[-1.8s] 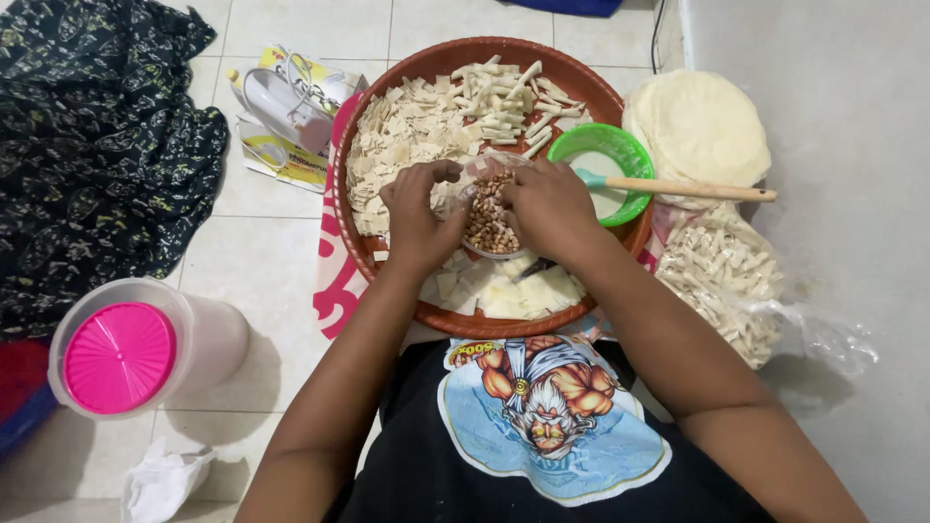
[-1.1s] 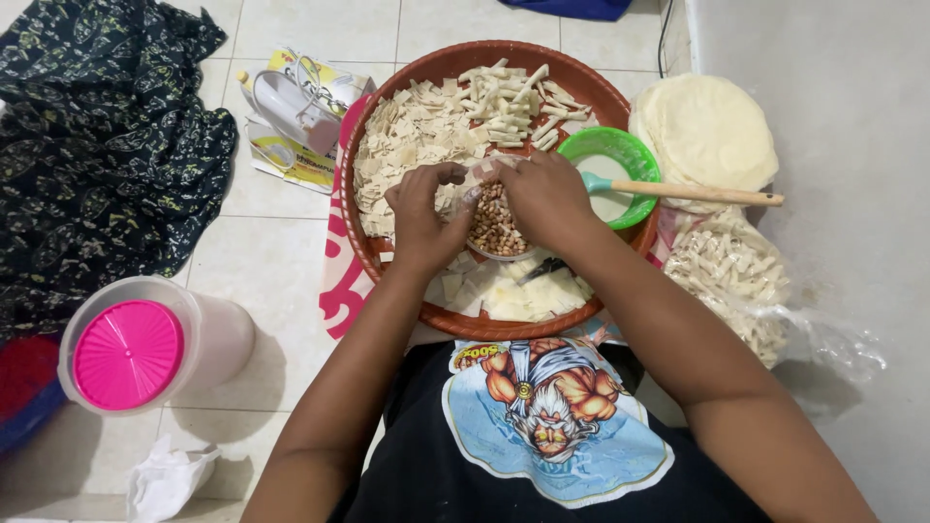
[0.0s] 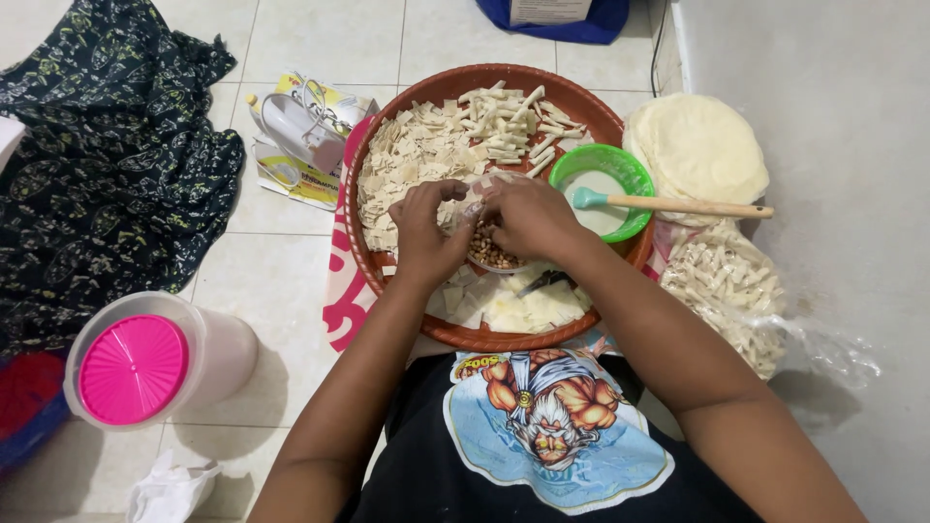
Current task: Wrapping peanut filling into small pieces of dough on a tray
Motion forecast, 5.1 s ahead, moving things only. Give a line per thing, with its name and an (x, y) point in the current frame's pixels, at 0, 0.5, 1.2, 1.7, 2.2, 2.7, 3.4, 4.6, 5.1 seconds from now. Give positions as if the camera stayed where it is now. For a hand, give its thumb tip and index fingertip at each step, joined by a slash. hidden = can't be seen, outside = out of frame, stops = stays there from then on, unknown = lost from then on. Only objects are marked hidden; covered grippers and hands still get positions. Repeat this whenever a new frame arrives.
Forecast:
clear plastic tub of peanuts: (500, 225) (500, 226) (498, 228) (508, 227) (511, 229) (511, 214) (511, 214) (502, 208) (502, 199)
thin square dough wrapper: hidden hidden hidden hidden hidden hidden hidden (526, 279) (542, 264)
left hand: (476, 212)/(465, 191) (477, 214)/(464, 193) (472, 219)/(466, 195) (477, 221)/(468, 198) (480, 217)/(465, 198) (478, 216)/(464, 197) (477, 214)/(464, 195) (448, 214)/(439, 191) (475, 212)/(462, 197)
right hand: (498, 234)/(493, 218) (494, 228)/(492, 213) (494, 229)/(488, 210) (520, 244)/(514, 229) (523, 290)/(527, 289) (522, 292)/(521, 275) (531, 293)/(528, 272) (539, 272)/(533, 263) (556, 250)/(551, 241)

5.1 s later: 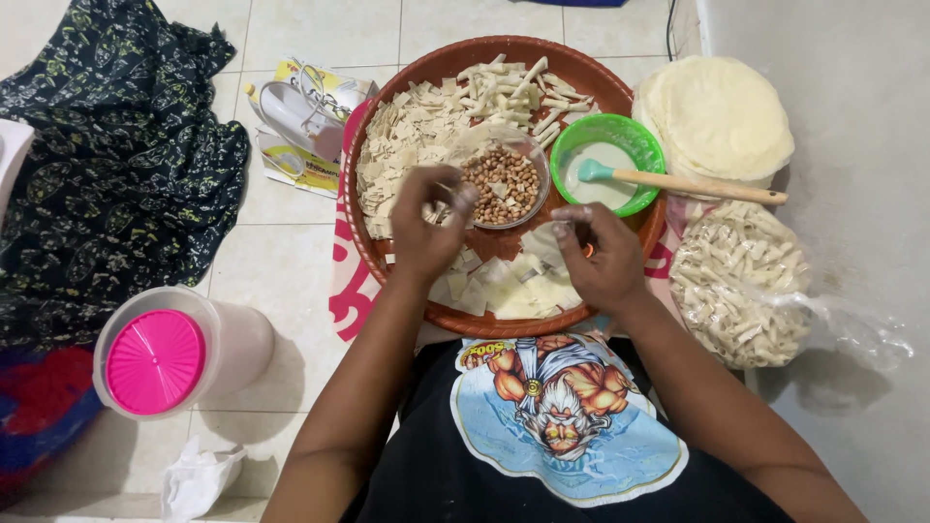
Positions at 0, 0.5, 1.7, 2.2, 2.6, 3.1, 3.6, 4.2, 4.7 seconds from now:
thin square dough wrapper: (545, 243) (542, 242) (541, 248) (515, 234) (520, 220) (528, 216) (512, 205) stops
left hand: (473, 191)/(459, 175) (525, 256)/(526, 232) (528, 247)/(531, 230) (505, 236)/(512, 224) (494, 221)/(500, 210) (499, 224)/(502, 206) (486, 214)/(478, 191) (489, 216)/(482, 195) (492, 219)/(485, 198)
right hand: (559, 228)/(554, 218) (543, 237)/(543, 223) (553, 236)/(567, 236) (543, 268)/(540, 254) (544, 282)/(551, 260) (559, 280)/(556, 263) (563, 272)/(561, 260) (532, 277)/(532, 262) (544, 265)/(550, 256)

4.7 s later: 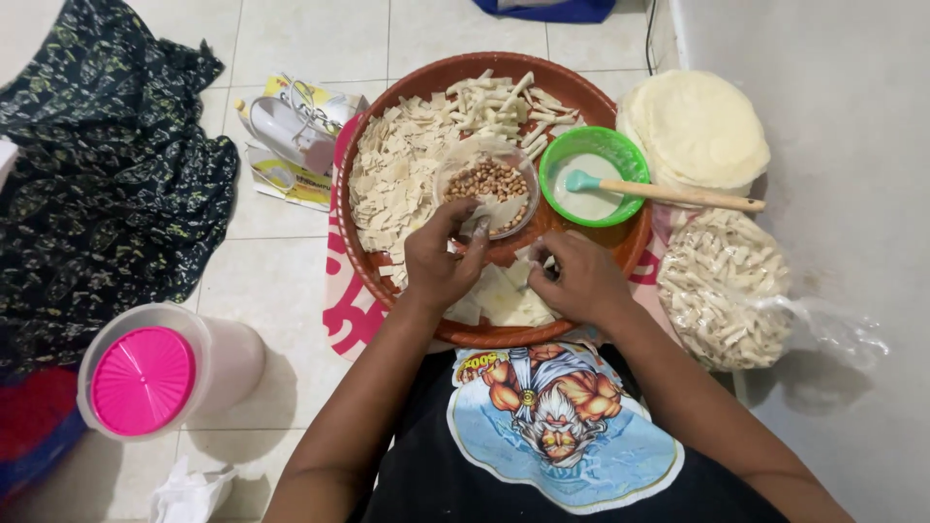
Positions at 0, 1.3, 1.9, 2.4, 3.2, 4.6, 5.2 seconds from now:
thin square dough wrapper: (498, 212) (499, 213) (515, 230) (503, 220) (494, 226) (424, 180) (437, 186)
left hand: (483, 225)/(476, 204) (487, 223)/(482, 210) (500, 235)/(502, 225) (480, 222)/(488, 208) (465, 223)/(466, 205) (396, 183)/(397, 163) (418, 184)/(415, 166)
right hand: (535, 270)/(540, 261) (523, 277)/(533, 266) (534, 260)/(535, 239) (542, 256)/(541, 219) (519, 264)/(521, 258) (478, 204)/(484, 186) (502, 190)/(498, 166)

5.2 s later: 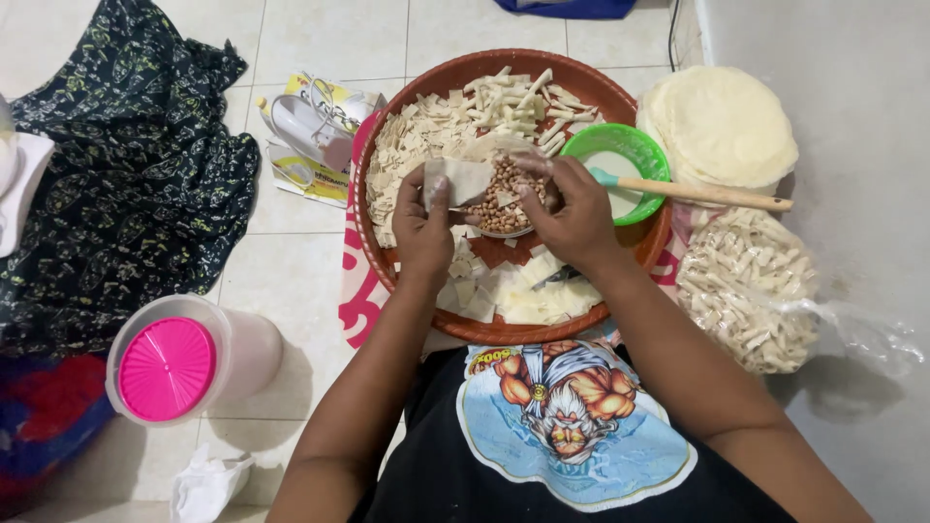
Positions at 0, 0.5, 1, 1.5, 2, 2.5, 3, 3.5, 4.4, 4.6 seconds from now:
thin square dough wrapper: (458, 183) (499, 192) (499, 189) (501, 194) (506, 224) (494, 190) (507, 192) (490, 187) (509, 216) (501, 216)
left hand: (439, 181)/(436, 162) (473, 184)/(481, 178) (491, 207)/(492, 196) (495, 222)/(493, 196) (510, 225)/(501, 202) (471, 197)/(478, 197) (492, 209)/(498, 198) (472, 201)/(471, 188) (493, 209)/(498, 194) (493, 209)/(487, 187)
right hand: (522, 187)/(519, 163) (531, 203)/(533, 192) (517, 212)/(520, 202) (520, 204)/(523, 191) (531, 217)/(525, 205) (523, 207)/(525, 196) (525, 203)/(522, 194) (531, 196)/(530, 189) (522, 219)/(518, 208) (521, 217)/(517, 206)

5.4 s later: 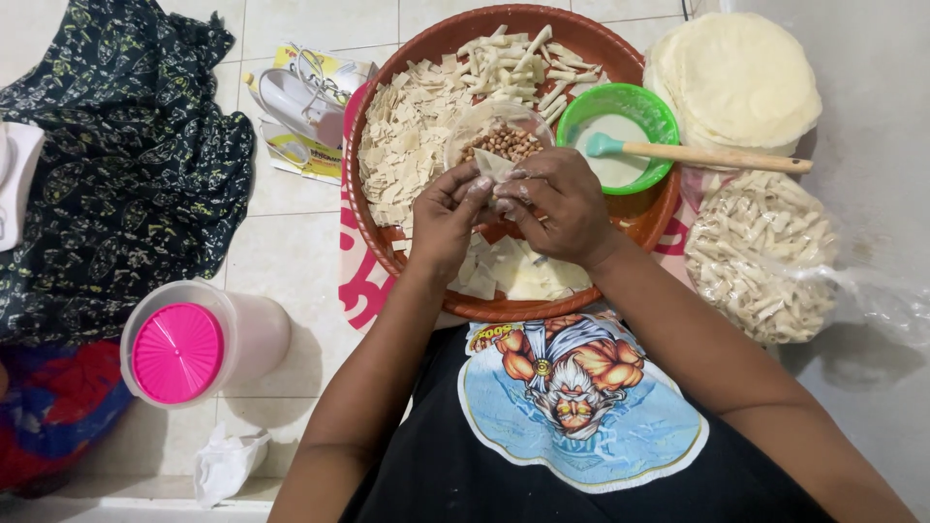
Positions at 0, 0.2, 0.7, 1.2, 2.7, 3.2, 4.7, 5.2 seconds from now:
thin square dough wrapper: (493, 169) (491, 167) (487, 169) (482, 169) (502, 182) (506, 183) (499, 191) (474, 179)
left hand: (481, 187)/(479, 170) (475, 186)/(475, 166) (476, 183)/(472, 151) (465, 181)/(461, 153) (490, 190)/(487, 177) (491, 196)/(491, 184) (503, 197)/(494, 178) (468, 179)/(458, 166)
right hand: (500, 197)/(501, 185) (498, 200)/(499, 190) (499, 200)/(499, 193) (498, 207)/(498, 200) (523, 176)/(518, 168) (521, 175)/(517, 169) (513, 190)/(510, 181) (522, 178)/(521, 168)

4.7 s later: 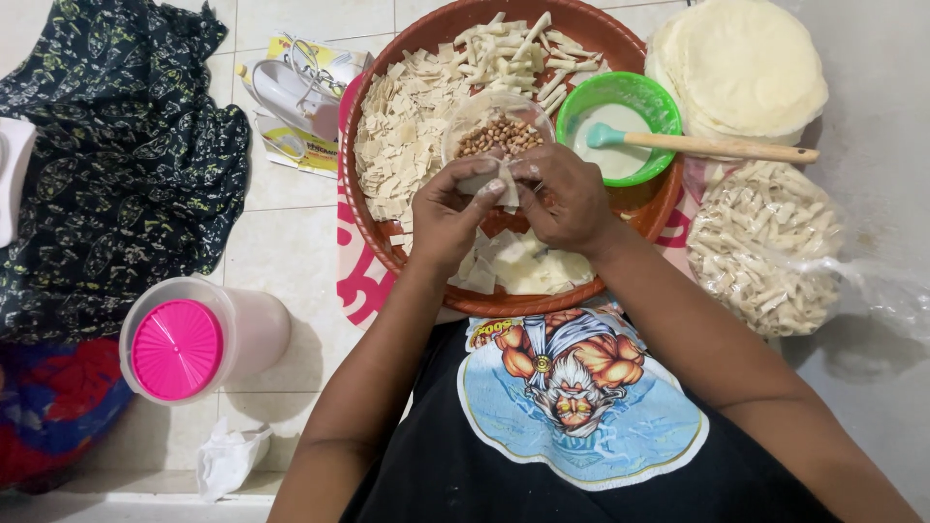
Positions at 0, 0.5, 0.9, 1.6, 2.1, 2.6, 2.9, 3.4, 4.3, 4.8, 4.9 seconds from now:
thin square dough wrapper: (498, 182) (473, 169) (490, 165) (504, 160) (510, 152) (515, 152) (514, 154) (516, 160) (507, 178) (520, 187) (520, 189)
left hand: (503, 187)/(494, 167) (467, 169)/(457, 156) (468, 170)/(466, 155) (491, 183)/(485, 162) (485, 192)/(474, 137) (481, 184)/(469, 138) (484, 197)/(455, 128) (490, 189)/(466, 138) (485, 179)/(459, 144) (480, 180)/(458, 156) (480, 178)/(457, 159)
right hand: (513, 180)/(510, 170) (522, 167)/(520, 157) (503, 177)/(501, 168) (513, 170)/(512, 160) (522, 161)/(525, 152) (500, 176)/(505, 165) (508, 173)/(513, 163) (509, 180)/(512, 167) (525, 172)/(517, 150) (513, 191)/(504, 144) (511, 194)/(500, 159)

